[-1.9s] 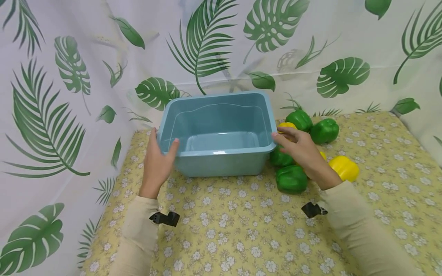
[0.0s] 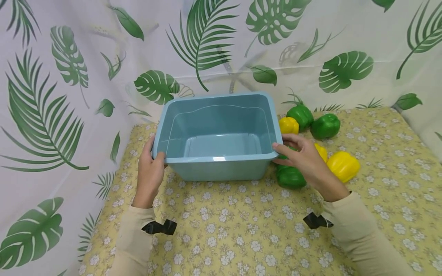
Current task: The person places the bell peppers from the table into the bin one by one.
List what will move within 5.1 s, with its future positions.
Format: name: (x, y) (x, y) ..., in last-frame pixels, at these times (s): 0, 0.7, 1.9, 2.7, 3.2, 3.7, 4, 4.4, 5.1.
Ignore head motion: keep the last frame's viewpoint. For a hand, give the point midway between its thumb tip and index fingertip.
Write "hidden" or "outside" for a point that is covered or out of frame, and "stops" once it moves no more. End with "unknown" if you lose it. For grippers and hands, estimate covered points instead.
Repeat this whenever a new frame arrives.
left hand: (170, 142) (180, 137) (198, 146) (201, 149) stops
right hand: (276, 140) (278, 137) (279, 136) (278, 138) (277, 139) (277, 140) (278, 138) (285, 134) (308, 129)

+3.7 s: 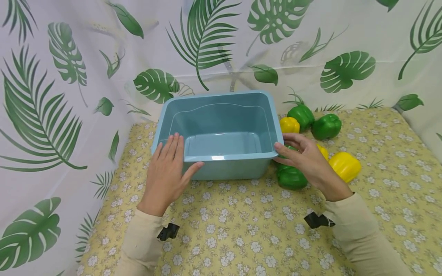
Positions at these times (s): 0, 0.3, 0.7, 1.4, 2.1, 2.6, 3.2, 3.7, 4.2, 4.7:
right hand: (278, 140) (279, 138) (286, 135) (309, 130) (327, 134) (332, 143) (332, 152) (332, 158) (335, 161) (334, 162)

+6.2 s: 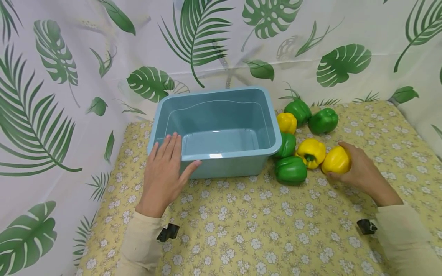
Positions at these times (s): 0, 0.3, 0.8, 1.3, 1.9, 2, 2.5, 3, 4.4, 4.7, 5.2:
yellow bell pepper: (336, 161) (337, 161) (339, 162) (342, 160) (348, 153) (348, 151) (348, 144) (342, 137) (322, 114) (317, 111) (308, 109)
right hand: (330, 157) (332, 157) (333, 158) (335, 156) (343, 149) (343, 147) (342, 140) (337, 133) (319, 112) (314, 110) (306, 109)

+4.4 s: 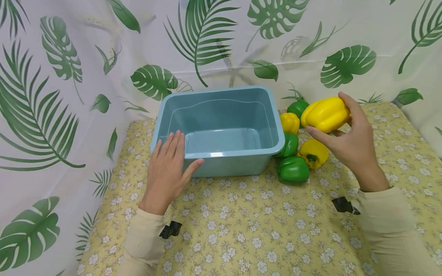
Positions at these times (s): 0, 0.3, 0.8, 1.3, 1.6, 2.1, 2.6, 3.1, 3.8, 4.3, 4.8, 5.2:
yellow bell pepper: (326, 115) (320, 113) (311, 111) (303, 112) (298, 112) (290, 113) (280, 114) (275, 117) (268, 120) (266, 121) stops
right hand: (322, 113) (317, 111) (310, 110) (302, 111) (298, 112) (290, 113) (281, 114) (276, 116) (270, 119) (268, 121) stops

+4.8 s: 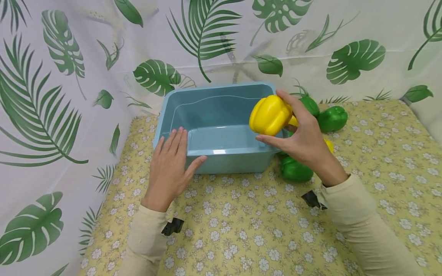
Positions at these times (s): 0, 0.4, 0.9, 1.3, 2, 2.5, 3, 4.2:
yellow bell pepper: (270, 116) (269, 116) (268, 117) (238, 137) stops
right hand: (271, 117) (270, 118) (269, 119) (272, 115) (276, 113) (281, 111) (288, 109) (308, 117)

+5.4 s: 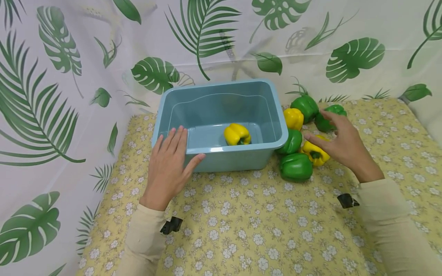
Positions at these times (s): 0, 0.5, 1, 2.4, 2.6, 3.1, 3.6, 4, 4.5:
right hand: (312, 124) (313, 129) (312, 133) (310, 138) stops

